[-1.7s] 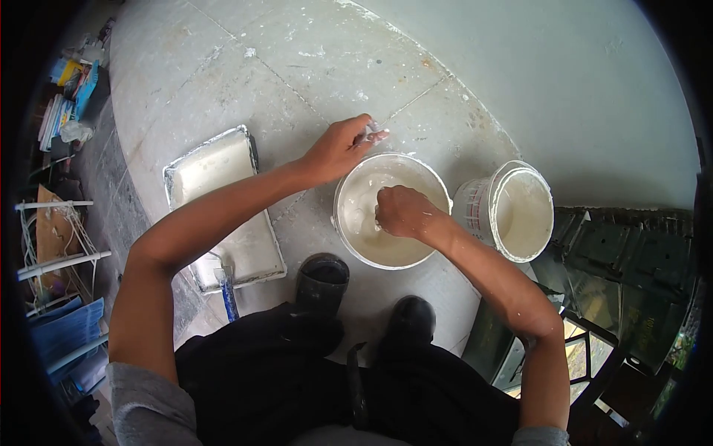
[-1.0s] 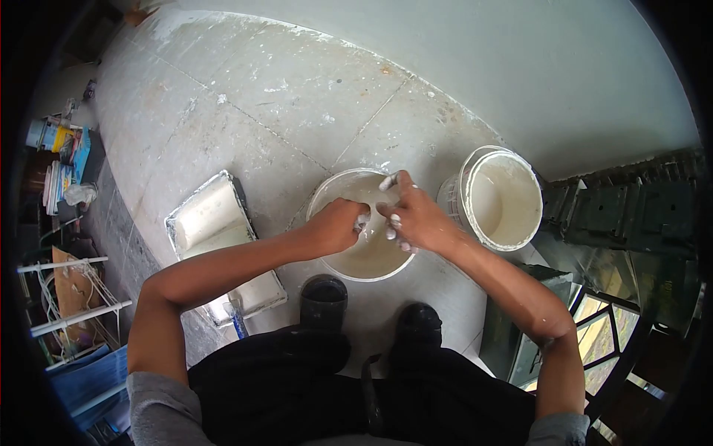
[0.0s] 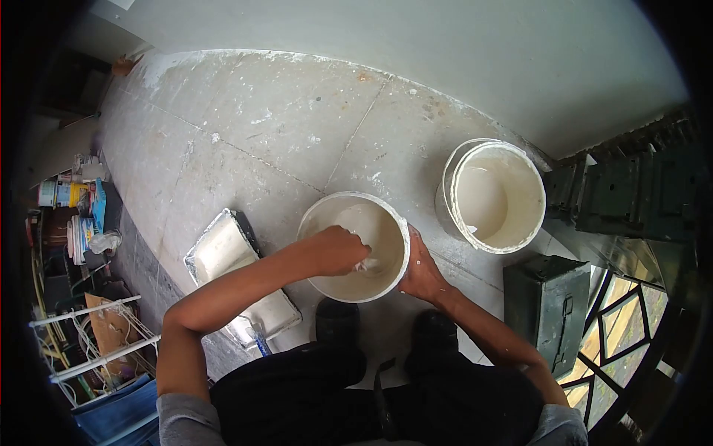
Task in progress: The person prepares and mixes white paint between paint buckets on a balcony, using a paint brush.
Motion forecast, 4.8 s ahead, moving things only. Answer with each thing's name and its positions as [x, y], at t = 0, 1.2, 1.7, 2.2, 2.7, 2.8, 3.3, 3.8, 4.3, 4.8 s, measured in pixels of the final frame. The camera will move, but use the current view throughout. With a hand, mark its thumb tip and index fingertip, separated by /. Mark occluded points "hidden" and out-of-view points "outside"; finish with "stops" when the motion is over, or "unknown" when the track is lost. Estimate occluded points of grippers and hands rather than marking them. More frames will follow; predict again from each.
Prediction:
paint-covered paint brush: [364, 261] [355, 237] [362, 266] [374, 246] [360, 251] [364, 275] [365, 274] [367, 273] [365, 217] [373, 237]
left hand: [356, 267]/[354, 252] [341, 244]/[340, 241] [353, 258]/[348, 252] [357, 257]/[354, 252] [349, 256]/[347, 252] [357, 258]/[355, 255] [356, 248]/[354, 242] [360, 259]/[359, 256] [355, 243]/[354, 240] [360, 260]/[355, 256]
right hand: [387, 279]/[407, 224] [392, 282]/[406, 226] [393, 283]/[406, 229] [391, 308]/[407, 274] [402, 297]/[419, 269] [405, 302]/[421, 275] [405, 309]/[419, 287] stops

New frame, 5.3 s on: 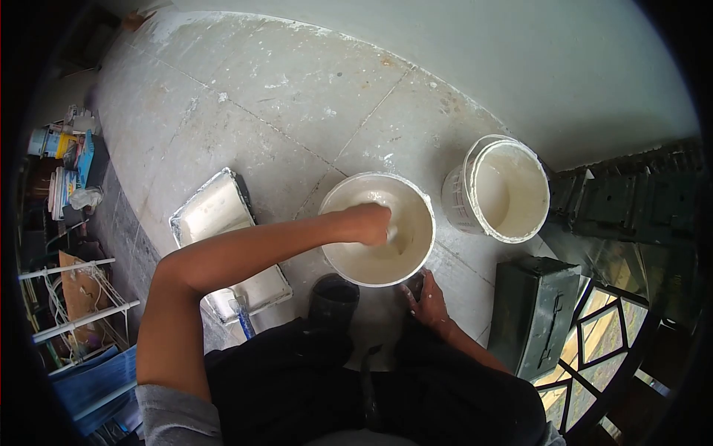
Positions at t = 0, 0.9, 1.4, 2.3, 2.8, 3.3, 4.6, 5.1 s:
paint-covered paint brush: [391, 233] [383, 204] [387, 207] [396, 212] [398, 234] [400, 257] hidden hidden
left hand: [376, 233]/[370, 231] [377, 233]/[375, 228] [375, 244]/[373, 242] [380, 244]/[380, 237] [374, 246]/[373, 241] [391, 250]/[387, 244] [380, 251]/[379, 240] [385, 254]/[383, 250]

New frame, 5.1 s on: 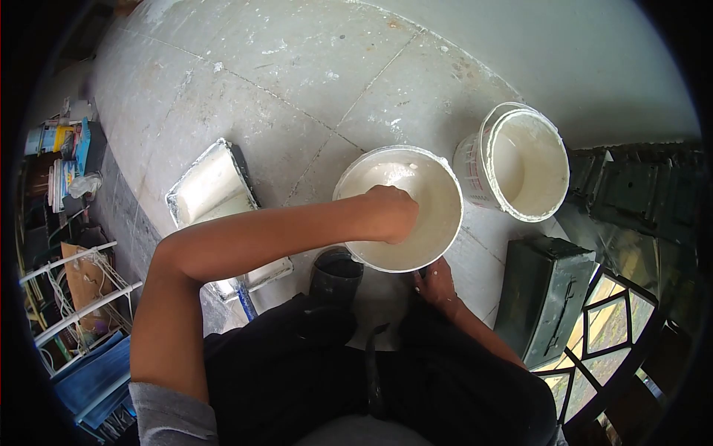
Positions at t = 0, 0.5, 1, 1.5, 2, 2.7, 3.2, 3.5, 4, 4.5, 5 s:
paint-covered paint brush: hidden [410, 171] [413, 194] [403, 180] [393, 190] [404, 183] [395, 185] [390, 186] [409, 208] [422, 193] [407, 214]
left hand: [391, 228]/[389, 223] [385, 202]/[382, 202] [385, 213]/[383, 212] [383, 203]/[382, 201] [382, 227]/[379, 221] [389, 227]/[388, 217] [389, 235]/[387, 231] [391, 227]/[389, 222] [388, 235]/[387, 232] [403, 211]/[401, 207] [397, 229]/[391, 223]
right hand: [415, 271]/[425, 243] [415, 271]/[426, 241] [415, 271]/[426, 241] [414, 271]/[424, 245] [415, 271]/[424, 245] [414, 270]/[418, 248] [414, 272]/[417, 249] [415, 274]/[418, 250] [544, 270]/[564, 254] [548, 271]/[570, 252] [548, 271]/[569, 253]

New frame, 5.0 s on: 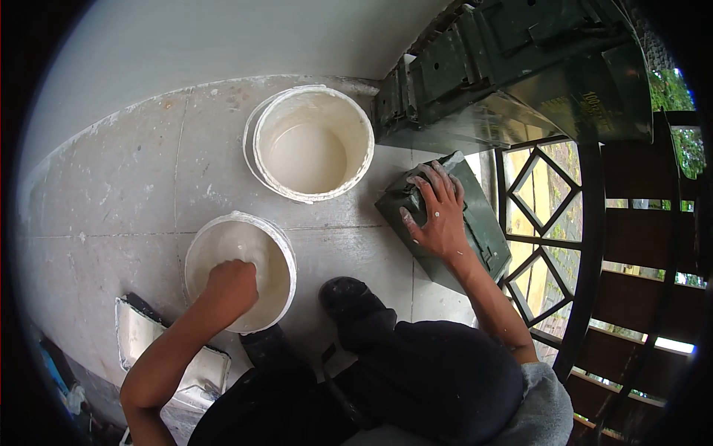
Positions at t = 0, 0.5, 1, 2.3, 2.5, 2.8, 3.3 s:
paint-covered paint brush: [250, 265] [253, 265] [260, 242] [248, 238] [231, 275] [236, 244] [244, 238]
left hand: [250, 283]/[243, 281] [249, 292]/[247, 289] [253, 273]/[253, 272] [246, 277]/[244, 272] [249, 293]/[247, 290] [248, 278]/[245, 275] [244, 269]/[243, 267]

